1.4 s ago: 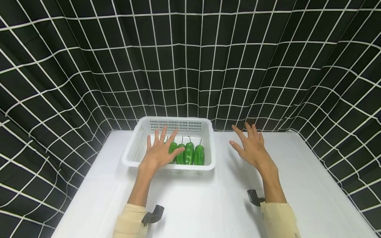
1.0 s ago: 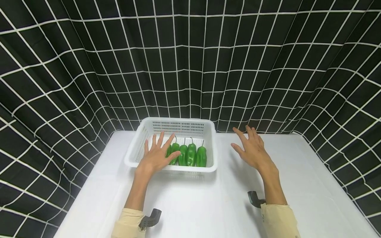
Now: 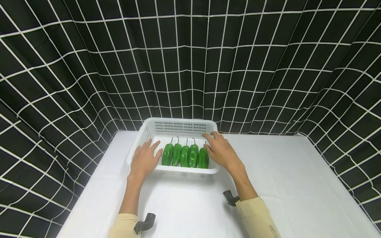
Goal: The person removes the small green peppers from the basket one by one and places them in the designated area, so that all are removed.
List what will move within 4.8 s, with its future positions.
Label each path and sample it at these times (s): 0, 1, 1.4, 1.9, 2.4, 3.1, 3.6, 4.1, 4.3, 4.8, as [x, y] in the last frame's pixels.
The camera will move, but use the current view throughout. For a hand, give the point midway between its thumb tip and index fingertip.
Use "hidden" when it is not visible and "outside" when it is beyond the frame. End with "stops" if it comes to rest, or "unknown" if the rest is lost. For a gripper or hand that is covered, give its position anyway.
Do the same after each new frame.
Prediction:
small green pepper: [204, 159] hidden hidden hidden hidden [198, 147] [204, 140] [236, 134] [233, 143] [228, 153]
right hand: [208, 140] [201, 158] [201, 156] [205, 154] [204, 158] [202, 153] [208, 138] [241, 131] [240, 140] [233, 151]

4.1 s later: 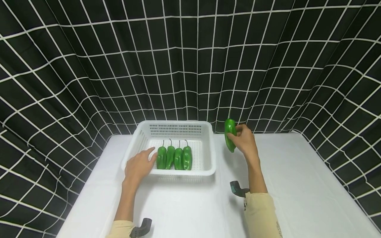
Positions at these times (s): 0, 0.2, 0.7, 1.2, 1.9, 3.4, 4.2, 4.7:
small green pepper: [230, 134] [228, 143] [224, 154] stops
right hand: [236, 131] [235, 140] [229, 151] [230, 151] [228, 153] [187, 156] [189, 161] [190, 153]

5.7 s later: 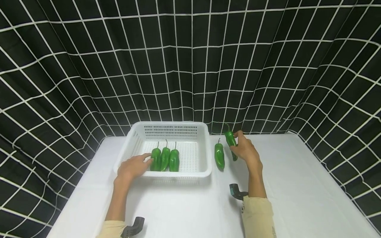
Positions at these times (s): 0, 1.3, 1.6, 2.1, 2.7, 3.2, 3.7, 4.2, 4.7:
small green pepper: [232, 144] [227, 155] stops
small green pepper: [174, 161] [174, 161] [174, 161] [174, 161] [175, 160] [179, 160] [184, 159] [183, 148] [200, 140]
right hand: [236, 142] [233, 147] [228, 140] [201, 138] [176, 164] [179, 167] [182, 163] [185, 151] [203, 143]

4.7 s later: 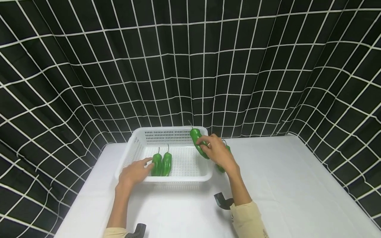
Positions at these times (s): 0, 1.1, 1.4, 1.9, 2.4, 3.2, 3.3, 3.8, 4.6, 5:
small green pepper: [199, 143] [240, 154] [239, 158] stops
right hand: [202, 146] [245, 150] [244, 155] [245, 158] [245, 156] [237, 145] [232, 143] [204, 140] [162, 169] [164, 170]

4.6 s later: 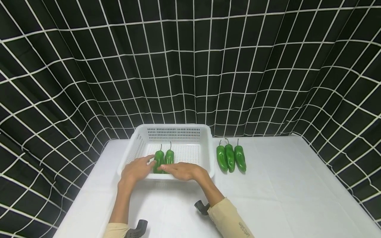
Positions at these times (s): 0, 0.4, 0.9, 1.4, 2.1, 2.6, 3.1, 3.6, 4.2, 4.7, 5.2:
small green pepper: [169, 159] [170, 160] [175, 161] [182, 142] [220, 126] [247, 139] [251, 155] stops
right hand: [165, 167] [166, 168] [177, 159] [191, 143] [227, 131] [253, 143] [260, 157] [259, 157] [259, 152] [229, 138] [182, 153]

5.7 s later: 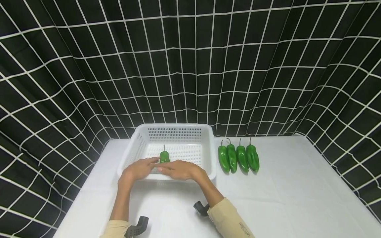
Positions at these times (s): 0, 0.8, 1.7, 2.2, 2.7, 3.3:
small green pepper: [164, 160] [174, 157] [210, 135] [253, 137] [269, 151] [262, 155]
left hand: [162, 161] [160, 160] [157, 164] stops
right hand: [161, 166] [174, 164] [217, 130] [263, 132] [277, 149] [270, 156]

